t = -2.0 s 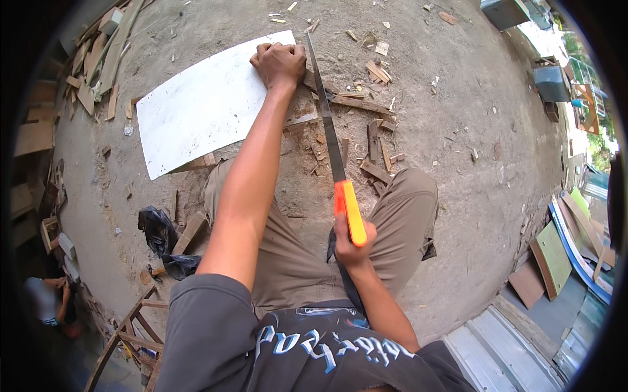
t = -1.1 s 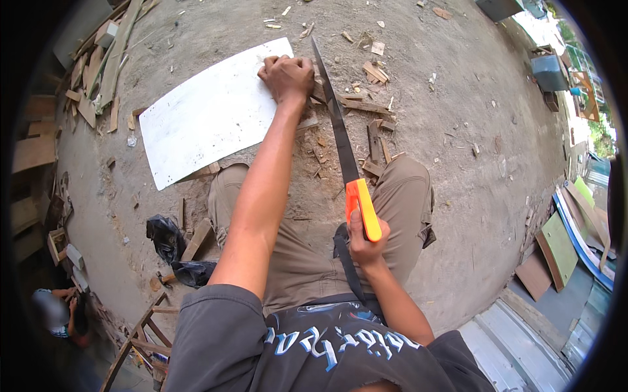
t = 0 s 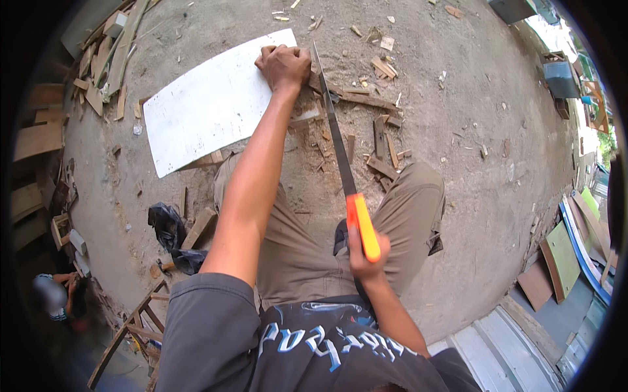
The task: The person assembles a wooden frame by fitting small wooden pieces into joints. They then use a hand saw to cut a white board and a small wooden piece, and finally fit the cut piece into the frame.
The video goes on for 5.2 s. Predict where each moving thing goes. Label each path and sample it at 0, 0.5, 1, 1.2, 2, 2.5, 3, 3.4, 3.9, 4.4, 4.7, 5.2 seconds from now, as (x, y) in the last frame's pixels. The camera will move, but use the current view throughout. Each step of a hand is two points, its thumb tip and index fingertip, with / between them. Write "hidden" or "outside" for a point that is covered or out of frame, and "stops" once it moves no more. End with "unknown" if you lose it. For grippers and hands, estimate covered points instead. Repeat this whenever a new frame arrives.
hand saw with orange handle: (345, 174) (338, 137) (349, 191) (339, 144) (342, 161) (349, 190) (335, 146) (348, 170) (392, 149) (383, 139) (383, 130) (395, 135)
small dark wooden piece: (313, 80) (314, 75) (307, 77) (312, 75) (311, 75) (313, 79) (312, 73) (317, 79) (305, 79) (281, 74) (288, 95) (293, 89)
left hand: (302, 54)/(302, 60) (304, 51)/(300, 56) (299, 51)/(296, 59) (304, 51)/(301, 59) (303, 47)/(297, 54) (304, 47)/(300, 53) (304, 49)/(300, 55) (306, 50)/(303, 57) (295, 47)/(287, 55) (290, 85)/(275, 71) (291, 107)/(282, 93) (295, 102)/(285, 87)
right hand: (349, 220)/(351, 222) (343, 203)/(346, 211) (354, 238)/(353, 240) (340, 198)/(342, 205) (344, 215)/(345, 221) (355, 233)/(353, 235) (341, 200)/(343, 210) (351, 224)/(352, 225) (379, 206)/(378, 207) (375, 178)/(370, 180) (376, 167)/(370, 170) (383, 166)/(376, 174)

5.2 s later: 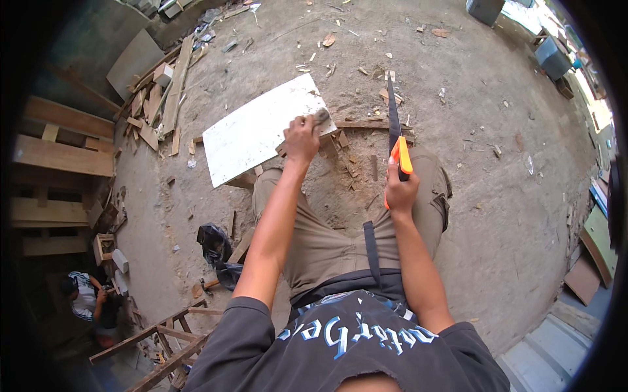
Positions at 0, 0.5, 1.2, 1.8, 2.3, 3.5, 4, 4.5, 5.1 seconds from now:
hand saw with orange handle: (395, 135) (399, 139) (362, 151) (353, 157) (355, 162) (366, 193) (356, 151) (352, 154) (352, 159)
small dark wooden piece: (317, 119) (330, 113) (324, 115) (331, 113) (332, 114) (335, 118) (336, 112) (333, 114) (331, 123)
left hand: (320, 128)/(311, 118) (340, 115)/(339, 102) (312, 102)/(302, 93) (311, 98)/(310, 88) (314, 98)/(320, 93) (316, 95)/(320, 92) (316, 95)/(319, 90) (313, 92)/(315, 88) (310, 92)/(291, 90)
right hand: (392, 162)/(389, 171) (396, 170)/(392, 172) (368, 192)/(372, 199) (358, 198)/(364, 207) (359, 205)/(366, 215) (369, 232)/(376, 245) (359, 205)/(369, 217) (354, 197)/(363, 208) (351, 199)/(359, 210)

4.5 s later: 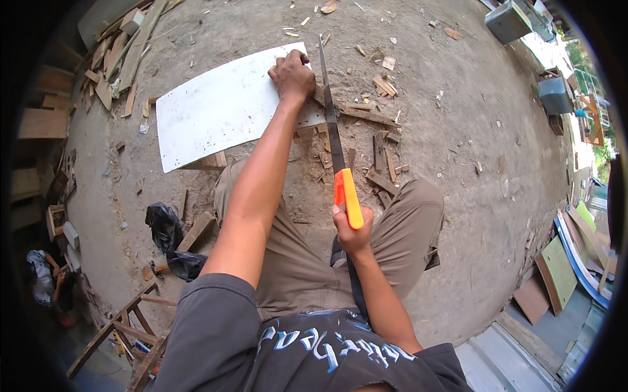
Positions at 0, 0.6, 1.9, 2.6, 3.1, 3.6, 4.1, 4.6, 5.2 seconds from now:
hand saw with orange handle: (338, 154) (337, 162) (367, 156) (359, 143) (365, 123) (349, 96) (358, 100) (354, 97) (339, 85)
small dark wooden piece: (318, 94) (314, 105) (318, 111) (313, 112) (317, 111) stops
left hand: (300, 64)/(303, 59) (296, 63)/(272, 56) (302, 77)/(280, 62) (283, 76)/(251, 73) (284, 78)/(254, 74) unknown
right hand: (332, 208)/(341, 221) (331, 214)/(338, 228) (397, 215)/(404, 230) (373, 199)/(385, 228) (398, 165)/(416, 192) (380, 136)/(385, 152) (380, 119)/(400, 145) (377, 121)/(387, 139) (356, 116)/(364, 131)

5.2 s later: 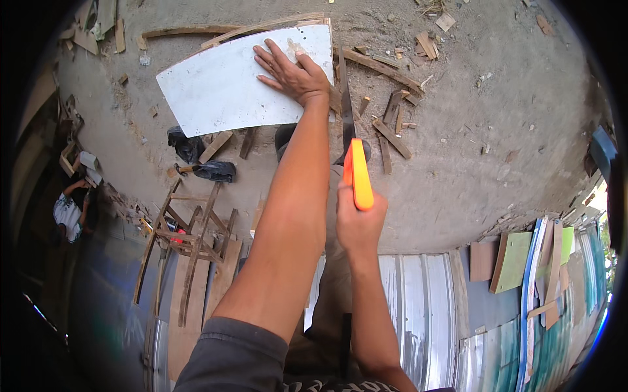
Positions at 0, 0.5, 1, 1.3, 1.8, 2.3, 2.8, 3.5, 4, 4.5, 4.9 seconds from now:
hand saw with orange handle: (349, 129) (349, 180) (349, 103) (348, 181) (347, 203) (351, 204) (359, 138) (362, 152) (368, 197) (369, 205) (366, 186)
small dark wooden piece: (334, 98) (333, 99) (335, 96) (334, 96) (333, 97) (334, 98) (339, 78) (339, 84) stops
left hand: (303, 52)/(266, 41) (301, 51)/(264, 40) (303, 49)/(267, 39) (303, 50)/(266, 40) (302, 49)/(265, 39) (303, 52)/(266, 41) (294, 39)/(259, 34) (296, 44)/(259, 38) unknown
right hand: (343, 196)/(342, 211) (346, 221)/(344, 238) (340, 151)/(349, 150) (338, 239)/(347, 235) (339, 257)/(346, 249) (345, 265)/(352, 260) (351, 201)/(361, 209) (358, 213)/(367, 217) (360, 252)/(366, 251) (357, 260)/(366, 259) (359, 242)/(366, 239)

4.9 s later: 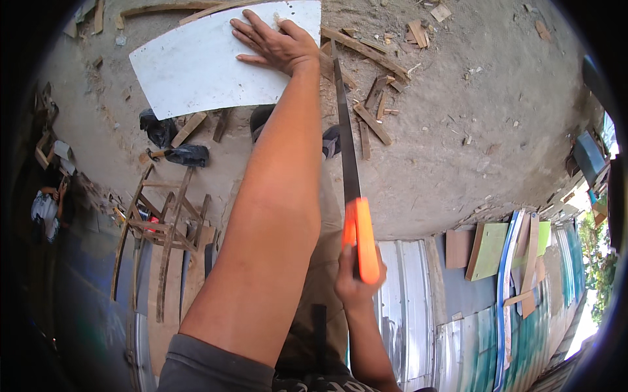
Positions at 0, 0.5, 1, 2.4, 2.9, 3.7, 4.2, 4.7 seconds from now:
hand saw with orange handle: (350, 176) (352, 194) (355, 202) (351, 188) (360, 171) (349, 148) (350, 175) (351, 190)
right hand: (342, 237)/(349, 233) (343, 248)/(352, 244) (345, 254)/(354, 244) (346, 246)/(352, 239) (352, 226)/(360, 214) (341, 209)/(348, 205) (344, 231)/(350, 229) (340, 250)/(349, 242)

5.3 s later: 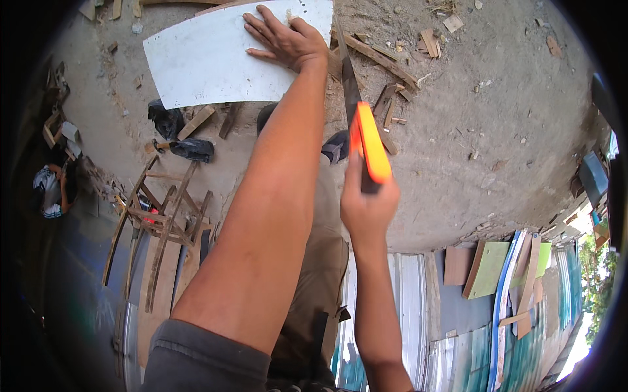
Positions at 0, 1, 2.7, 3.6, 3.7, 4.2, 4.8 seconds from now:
hand saw with orange handle: (353, 100) (351, 105) (350, 144) (348, 173) (350, 93) (349, 78) (345, 104)
right hand: (349, 170)/(354, 168) (341, 180)/(345, 177) (343, 196)/(346, 193) (339, 222)/(345, 216) (343, 163)/(347, 161) (339, 151)/(346, 149) (335, 167)/(342, 163)

